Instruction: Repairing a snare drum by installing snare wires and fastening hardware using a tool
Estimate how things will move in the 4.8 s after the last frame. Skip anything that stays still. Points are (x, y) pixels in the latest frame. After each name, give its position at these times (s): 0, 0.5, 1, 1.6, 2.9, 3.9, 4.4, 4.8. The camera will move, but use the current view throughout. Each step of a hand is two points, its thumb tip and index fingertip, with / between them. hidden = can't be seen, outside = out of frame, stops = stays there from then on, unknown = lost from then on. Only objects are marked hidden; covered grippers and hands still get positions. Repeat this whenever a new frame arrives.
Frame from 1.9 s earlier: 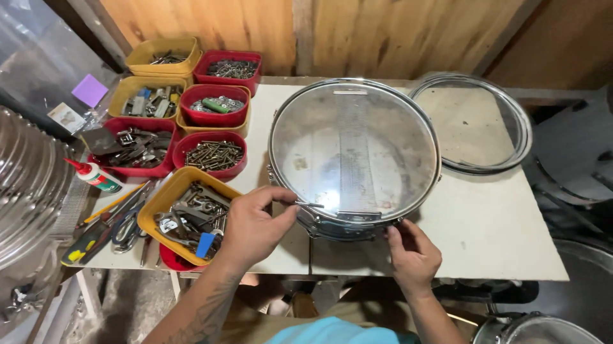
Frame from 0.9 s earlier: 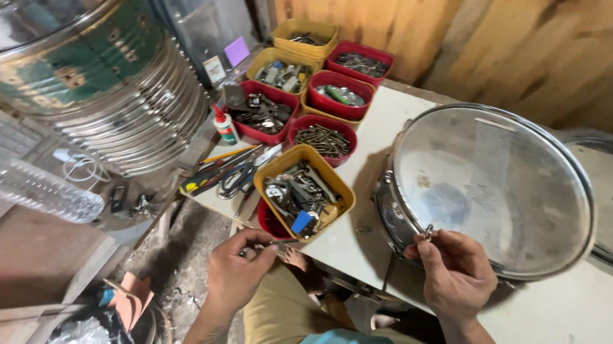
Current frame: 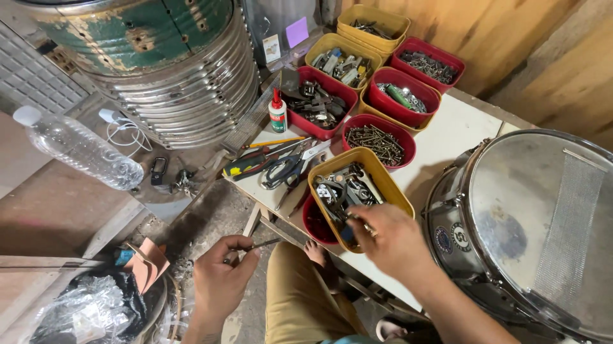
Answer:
metal tension rod: (264, 244) (290, 240) (420, 276) (589, 343) hidden (557, 332) (558, 333) (563, 333)
L-shaped metal socket wrench: (233, 259) (256, 254) hidden hidden (570, 287) hidden hidden hidden
left hand: (254, 251)/(252, 246) (282, 247)/(279, 241) (414, 280)/(413, 270) outside outside outside/(585, 335) (464, 297)/(461, 278) (362, 227)/(334, 245)
right hand: (350, 223)/(347, 211) (386, 204)/(389, 180) (566, 339)/(563, 331) outside outside (563, 343)/outside (562, 342)/outside (568, 339)/(578, 340)

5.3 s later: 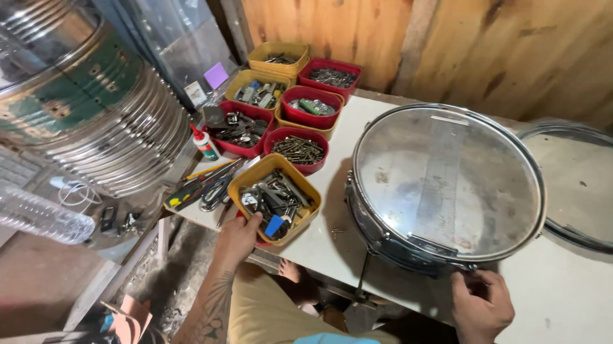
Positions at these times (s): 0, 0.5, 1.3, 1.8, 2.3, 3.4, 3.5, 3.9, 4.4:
yellow tub of tools with blue piece: (274, 199) (275, 196) (256, 127) (232, 108) stops
metal drum key: (337, 231) (337, 231) (337, 231) (337, 231) hidden hidden hidden (408, 293) (480, 255)
metal tension rod: (471, 269) (473, 267) (474, 267) (474, 274) (463, 268) (464, 255) stops
left hand: (259, 212)/(254, 239) (256, 219)/(255, 234) (246, 143)/(252, 155) (238, 124)/(229, 132) (349, 202)/(367, 189) (337, 250)/(330, 245) (349, 262)/(340, 256) (412, 284)/(413, 283) (419, 284)/(413, 281)
right hand: (460, 271)/(471, 275) (466, 267)/(470, 270) (463, 272)/(473, 267) (463, 274)/(475, 271) (460, 274)/(466, 269) (444, 286)/(447, 283) (423, 295)/(424, 288) (409, 299)/(411, 282) (484, 264)/(485, 251)

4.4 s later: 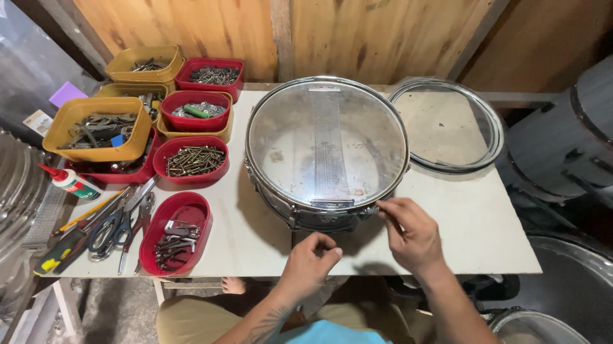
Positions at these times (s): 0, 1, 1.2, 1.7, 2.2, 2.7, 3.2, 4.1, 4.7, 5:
metal drum key: (376, 207) (364, 201) (360, 199) (364, 196) (363, 199) (364, 199) (360, 194) (373, 203) (367, 195) (366, 198)
left hand: (339, 251)/(334, 250) (316, 255)/(315, 251) (319, 254)/(318, 250) (296, 235)/(292, 229) (288, 200)/(279, 186) stops
right hand: (380, 214)/(378, 203) (378, 218)/(364, 207) (362, 208)/(362, 198) (378, 216)/(362, 201) (363, 206)/(367, 192) (384, 214)/(374, 209) (363, 197)/(365, 191) (385, 220)/(374, 200) (363, 190)/(387, 208) (382, 212)/(380, 197)

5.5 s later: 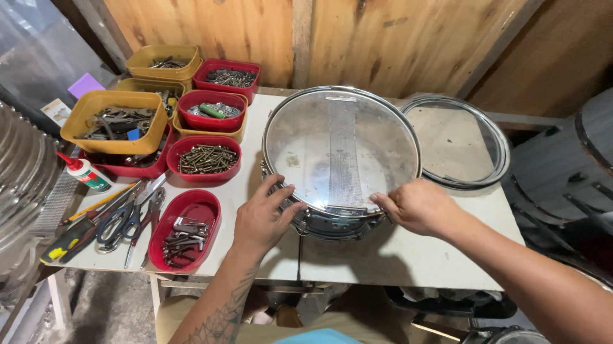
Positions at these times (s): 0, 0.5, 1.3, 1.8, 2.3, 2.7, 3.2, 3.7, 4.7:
metal drum key: (378, 205) (380, 208) (382, 213) (382, 213) (382, 213) (382, 213) (382, 213) (382, 213) (334, 231)
left hand: (304, 204)/(292, 190) (303, 205)/(291, 189) (329, 232)/(343, 209) (328, 226)/(338, 202) (326, 225)/(338, 201) (327, 228)/(338, 202) (317, 212)/(321, 189) (301, 207)/(285, 187) (320, 225)/(302, 212)
right hand: (376, 198)/(401, 218) (385, 226)/(397, 214) (405, 207)/(390, 197) (427, 213)/(402, 192) (438, 154)/(413, 137) (433, 167)/(411, 154) (419, 249)/(415, 229) (400, 236)/(404, 224) (344, 234)/(338, 231)

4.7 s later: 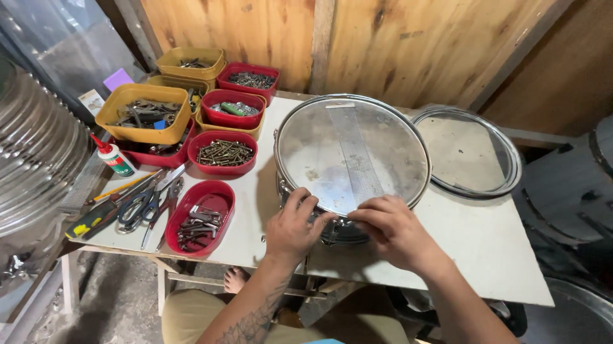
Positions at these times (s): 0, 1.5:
left hand: (334, 214)/(317, 201) (310, 204)/(305, 190)
right hand: (357, 223)/(351, 220) (346, 223)/(335, 216)

